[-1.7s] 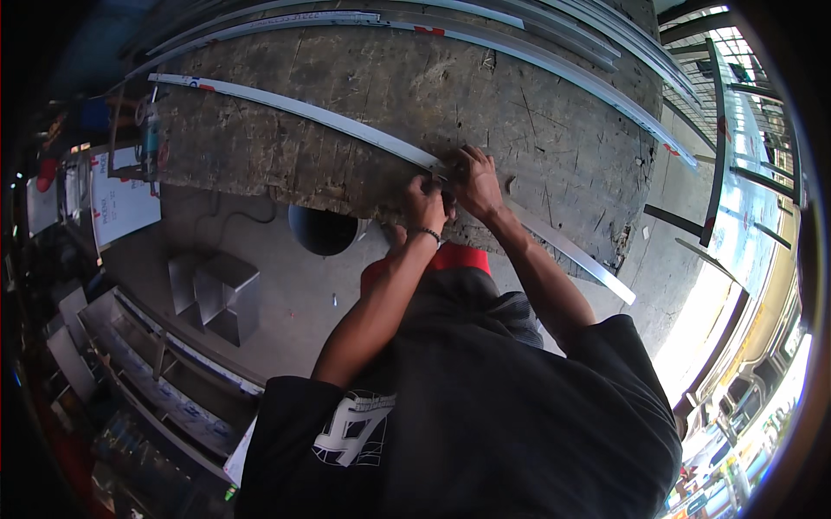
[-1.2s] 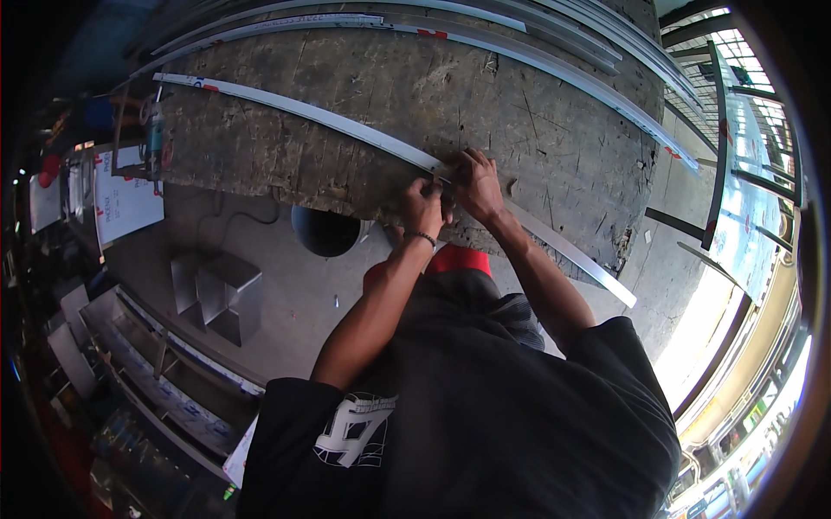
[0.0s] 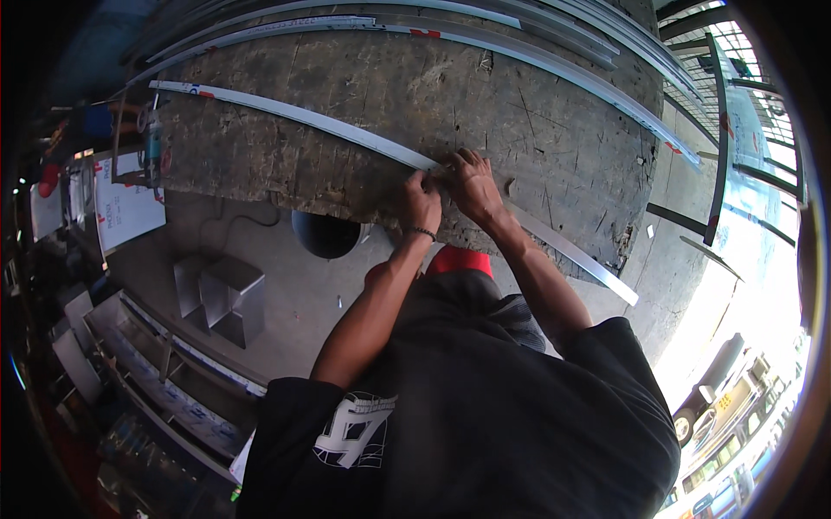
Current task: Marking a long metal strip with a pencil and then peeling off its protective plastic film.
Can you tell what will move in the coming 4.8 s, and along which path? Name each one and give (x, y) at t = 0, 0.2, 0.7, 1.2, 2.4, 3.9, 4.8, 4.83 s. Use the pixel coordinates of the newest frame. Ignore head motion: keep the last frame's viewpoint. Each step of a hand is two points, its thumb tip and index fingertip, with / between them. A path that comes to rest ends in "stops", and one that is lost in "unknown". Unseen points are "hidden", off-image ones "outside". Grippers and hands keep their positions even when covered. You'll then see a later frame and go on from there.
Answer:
right hand: (439, 175)/(446, 156) (444, 175)/(449, 158) (443, 175)/(446, 157) (443, 177)/(446, 160) (443, 177)/(447, 160) (444, 173)/(445, 161) (455, 161)/(455, 153) (453, 160)/(454, 154)

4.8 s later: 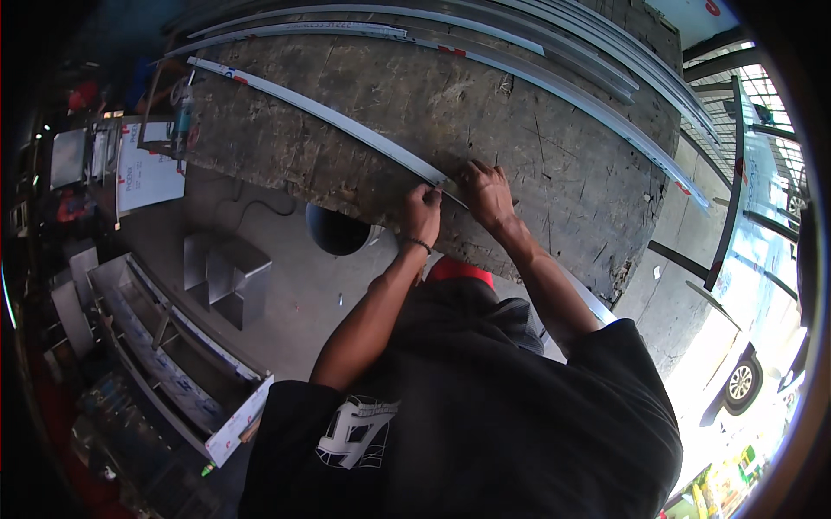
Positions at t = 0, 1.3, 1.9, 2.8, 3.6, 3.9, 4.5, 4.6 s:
long metal strip with white film: (427, 171) (427, 171) (427, 171) (427, 171) (427, 171) (427, 171) (421, 159) (410, 156)
short pale pencil: (439, 188) hidden hidden hidden (397, 213) (372, 234) (317, 270) (313, 276)
left hand: (440, 184)/(436, 195) (441, 175)/(436, 183) (445, 175)/(441, 181) (443, 176)/(437, 181) (393, 210)/(391, 223) (368, 231)/(369, 240) (313, 269)/(318, 279) (309, 274)/(314, 285)
right hand: (463, 176)/(465, 169) (460, 182)/(464, 175) (457, 183)/(462, 173) (453, 183)/(463, 174) (455, 177)/(456, 172) (454, 176)/(457, 173) (456, 167)/(457, 164) (428, 182)/(428, 179)

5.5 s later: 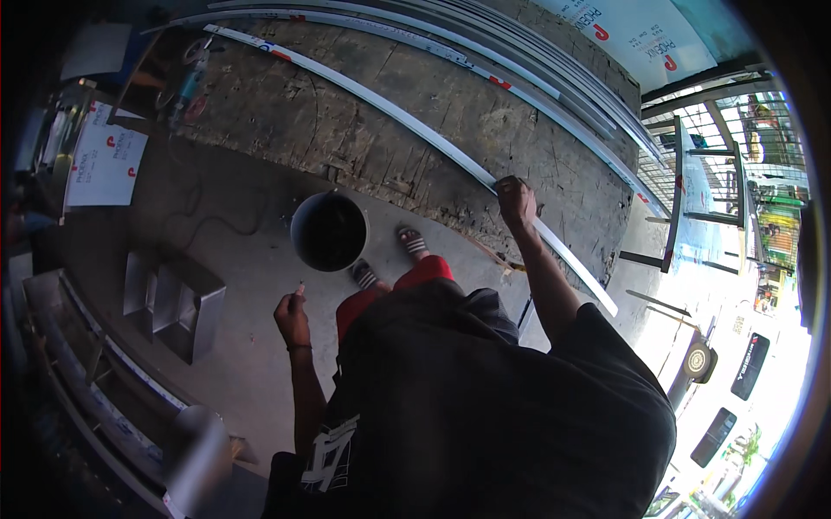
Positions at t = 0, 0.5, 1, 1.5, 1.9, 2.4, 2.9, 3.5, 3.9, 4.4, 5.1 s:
short pale pencil: (300, 289) (321, 266) (336, 269) (358, 256) (387, 235) (420, 213) (455, 200) (475, 196) (460, 182) (459, 187) (465, 187)
left hand: (298, 286)/(304, 298) (317, 263)/(322, 276) (332, 266)/(338, 279) (355, 254)/(359, 268) (384, 234)/(385, 247) (417, 208)/(415, 223) (453, 199)/(449, 205) (477, 195)/(469, 202) (463, 182)/(462, 182) (462, 179)/(460, 176) (471, 187)/(466, 178)
right hand: (502, 181)/(500, 181) (498, 189)/(497, 185) (435, 206)/(433, 199) (485, 186)/(485, 179) (489, 186)/(486, 182) (487, 185)/(483, 175) stops

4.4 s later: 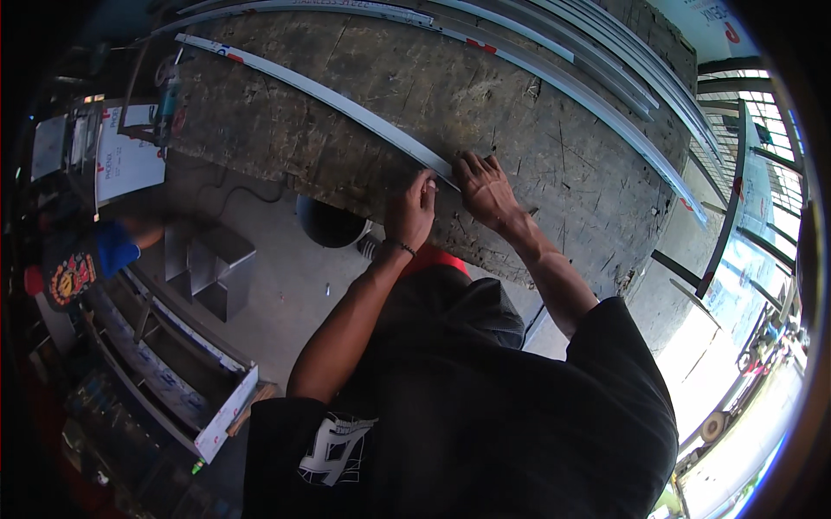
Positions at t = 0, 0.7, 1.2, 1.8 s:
left hand: (430, 177)/(431, 171) (442, 186)/(437, 175) (443, 190)/(437, 178) (410, 187)/(422, 186)
right hand: (464, 174)/(459, 165) (461, 175)/(463, 171) (471, 178)/(470, 165) (442, 180)/(439, 176)

